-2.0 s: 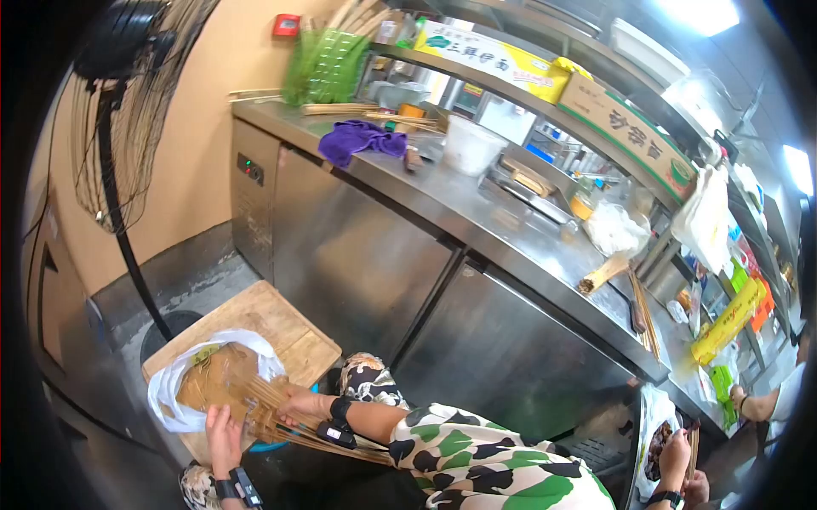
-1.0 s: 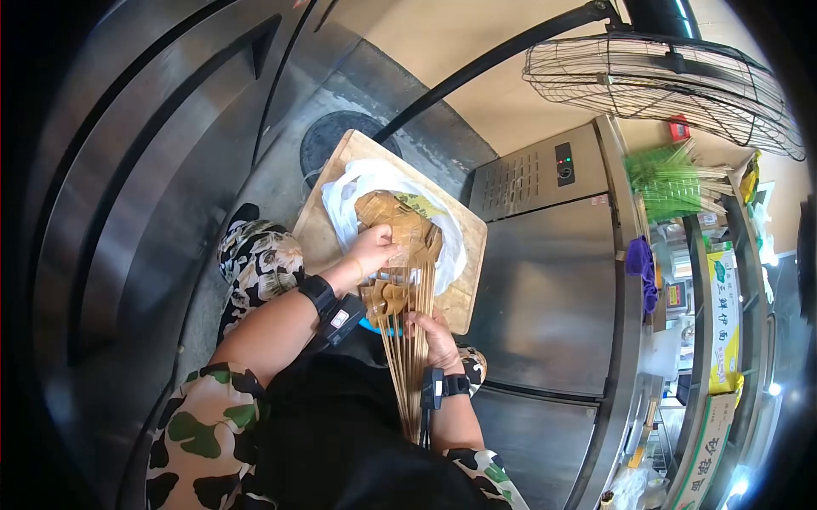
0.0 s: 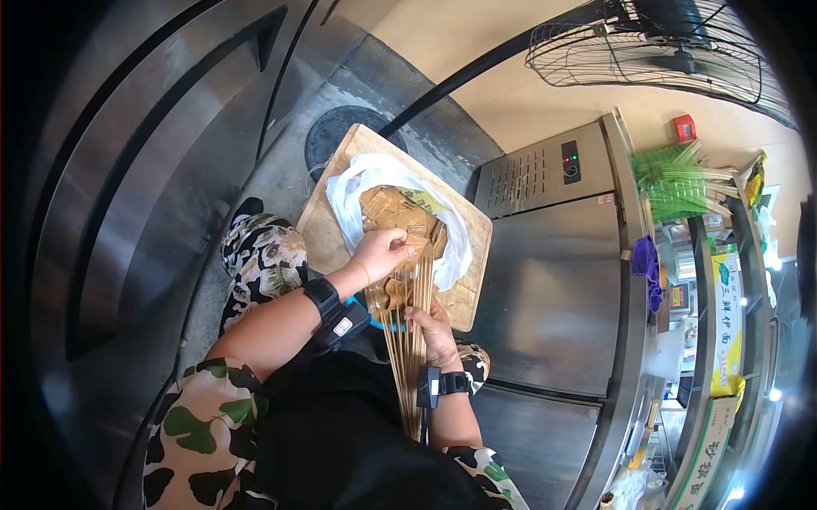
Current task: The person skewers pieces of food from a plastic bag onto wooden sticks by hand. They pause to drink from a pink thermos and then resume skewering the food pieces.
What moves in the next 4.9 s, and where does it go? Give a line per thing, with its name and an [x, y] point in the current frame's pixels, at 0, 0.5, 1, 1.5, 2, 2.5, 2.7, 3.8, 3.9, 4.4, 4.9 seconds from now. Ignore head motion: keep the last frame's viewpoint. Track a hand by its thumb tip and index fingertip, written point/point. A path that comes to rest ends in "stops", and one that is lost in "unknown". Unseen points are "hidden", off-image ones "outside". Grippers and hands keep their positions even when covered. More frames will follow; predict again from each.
flat brown food slice: [414, 241] [406, 258] [406, 261] [409, 282] [404, 277] [401, 289] [400, 289] hidden hidden hidden hidden
flat brown food slice: hidden hidden hidden hidden hidden hidden [393, 235] [408, 244] [410, 245] [413, 266] [406, 258]
left hand: [409, 250]/[400, 247] [408, 253]/[409, 256] [407, 255]/[409, 246] [410, 298]/[414, 281] [407, 291]/[405, 268] [377, 246]/[379, 235] [386, 255]/[383, 243] [404, 252]/[404, 240] [405, 251]/[406, 241] [406, 262]/[408, 259] [408, 247]/[407, 243]

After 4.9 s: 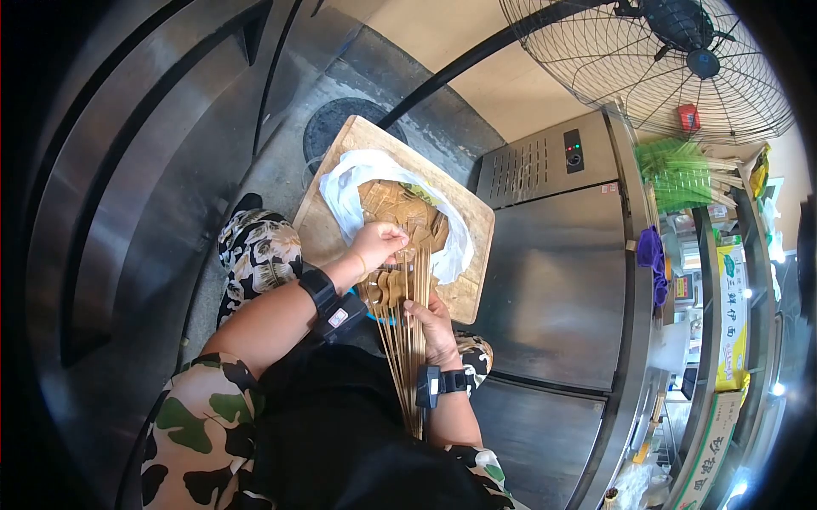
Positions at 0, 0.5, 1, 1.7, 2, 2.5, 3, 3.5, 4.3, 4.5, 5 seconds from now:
flat brown food slice: [405, 251] [403, 251] [411, 258] [403, 270] [398, 273] hidden hidden hidden hidden hidden hidden
flat brown food slice: hidden hidden hidden hidden hidden [379, 201] [398, 226] [404, 241] [407, 247] [405, 261] [408, 254]
left hand: [407, 239]/[406, 235] [404, 245]/[406, 242] [412, 256]/[416, 249] [406, 276]/[401, 266] [379, 208]/[374, 187] [370, 205]/[369, 197] [397, 234]/[401, 225] [403, 241]/[402, 234] [406, 240]/[407, 234] [411, 249]/[414, 248] [409, 245]/[412, 241]

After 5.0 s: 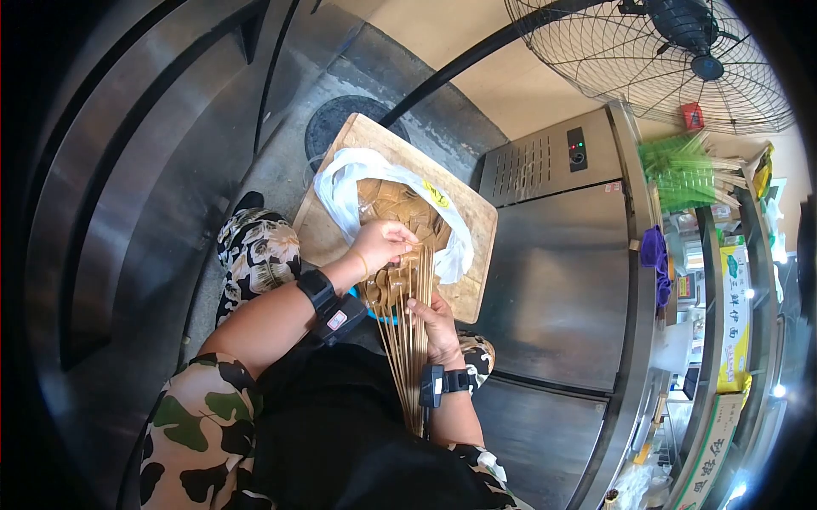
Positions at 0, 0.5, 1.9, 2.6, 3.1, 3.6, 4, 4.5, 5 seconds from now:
flat brown food slice: [410, 254] [413, 277] [406, 278] hidden hidden hidden hidden hidden hidden
flat brown food slice: hidden hidden hidden [386, 214] [403, 230] [409, 242] [404, 245] [407, 260] [407, 256]
left hand: [410, 245]/[414, 241] [415, 276]/[415, 270] [376, 241]/[378, 229] [385, 212]/[384, 210] [403, 234]/[407, 221] [409, 251]/[411, 241] [404, 245]/[405, 232] [413, 250]/[414, 251] [406, 244]/[411, 237]

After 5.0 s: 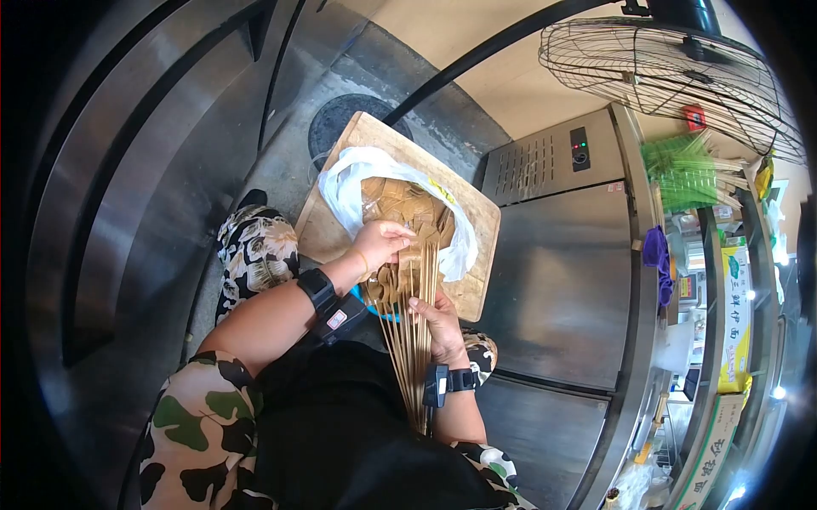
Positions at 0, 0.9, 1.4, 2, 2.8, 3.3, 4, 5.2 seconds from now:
flat brown food slice: [410, 254] [412, 271] [402, 277] hidden hidden hidden hidden hidden
flat brown food slice: hidden hidden hidden [394, 212] [400, 221] [405, 223] [408, 247] [412, 266]
left hand: [409, 241]/[414, 235] [416, 273]/[415, 264] [383, 244]/[386, 233] [395, 206]/[391, 213] [402, 234]/[401, 214] [400, 232]/[401, 208] [412, 238]/[415, 231] [414, 275]/[420, 264]

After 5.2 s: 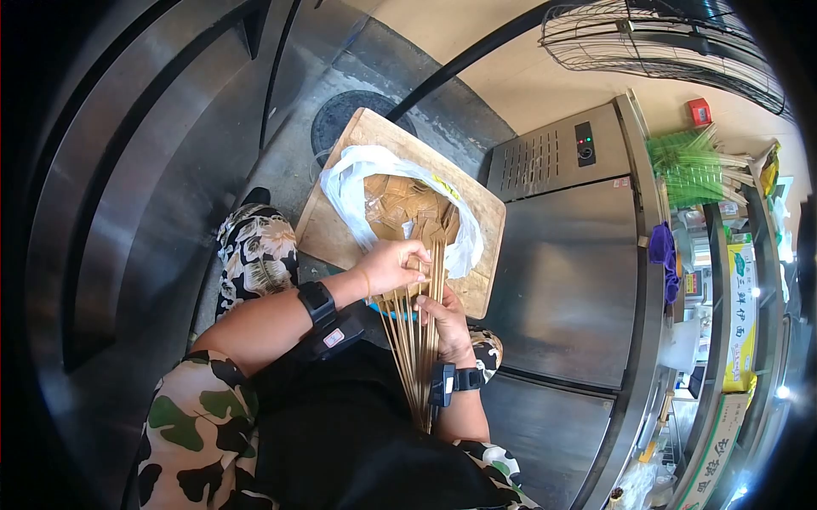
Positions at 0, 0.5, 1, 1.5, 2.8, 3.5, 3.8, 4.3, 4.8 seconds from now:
bundle of wooden skewers: [421, 324] [429, 325] [430, 323] [453, 335] [442, 330] [439, 326] stops
flat brown food slice: [416, 264] [420, 276] [426, 278] [427, 281] hidden hidden hidden hidden hidden
flat brown food slice: hidden hidden hidden hidden [396, 231] [435, 243] [434, 244] [425, 252] [432, 248]
left hand: [418, 273]/[424, 261] [409, 279]/[417, 264] [423, 273]/[424, 262] [430, 285]/[431, 271] [395, 226]/[391, 225] [437, 246]/[438, 236] [434, 248]/[432, 240] [430, 240]/[429, 240] [435, 239]/[435, 231]
right hand: [419, 298]/[422, 287] [435, 298]/[436, 289] [438, 299]/[436, 286] [462, 305]/[458, 294] [445, 299]/[444, 293] [440, 299]/[439, 294] stops

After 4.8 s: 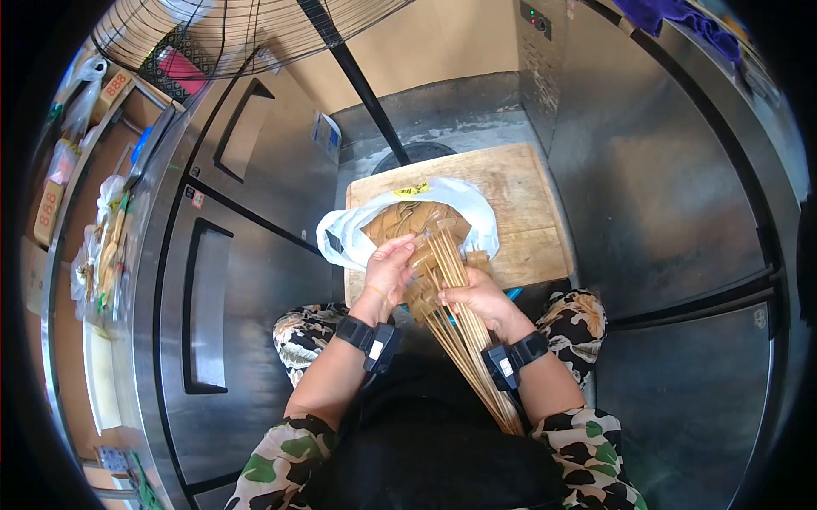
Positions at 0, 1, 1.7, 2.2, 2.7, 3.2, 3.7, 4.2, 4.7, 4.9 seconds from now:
flat brown food slice: hidden hidden [393, 234] [410, 234] [409, 235] [425, 257] [425, 253] [436, 272] [428, 270] [427, 270]
left hand: [413, 244]/[413, 236] [412, 258]/[413, 259] [396, 241]/[399, 239] [406, 235]/[403, 232] [409, 236]/[404, 230] [418, 251]/[424, 253] [424, 249]/[424, 241] [442, 276]/[434, 262] [411, 268]/[411, 252] [410, 267]/[414, 254]
right hand: [440, 295]/[443, 288] [450, 287]/[448, 277] [448, 291]/[445, 277] [440, 294]/[446, 282] [440, 295]/[444, 281] [440, 294]/[444, 280] [442, 294]/[445, 281] [451, 284]/[452, 272] [448, 289]/[446, 278] [448, 289]/[445, 278]

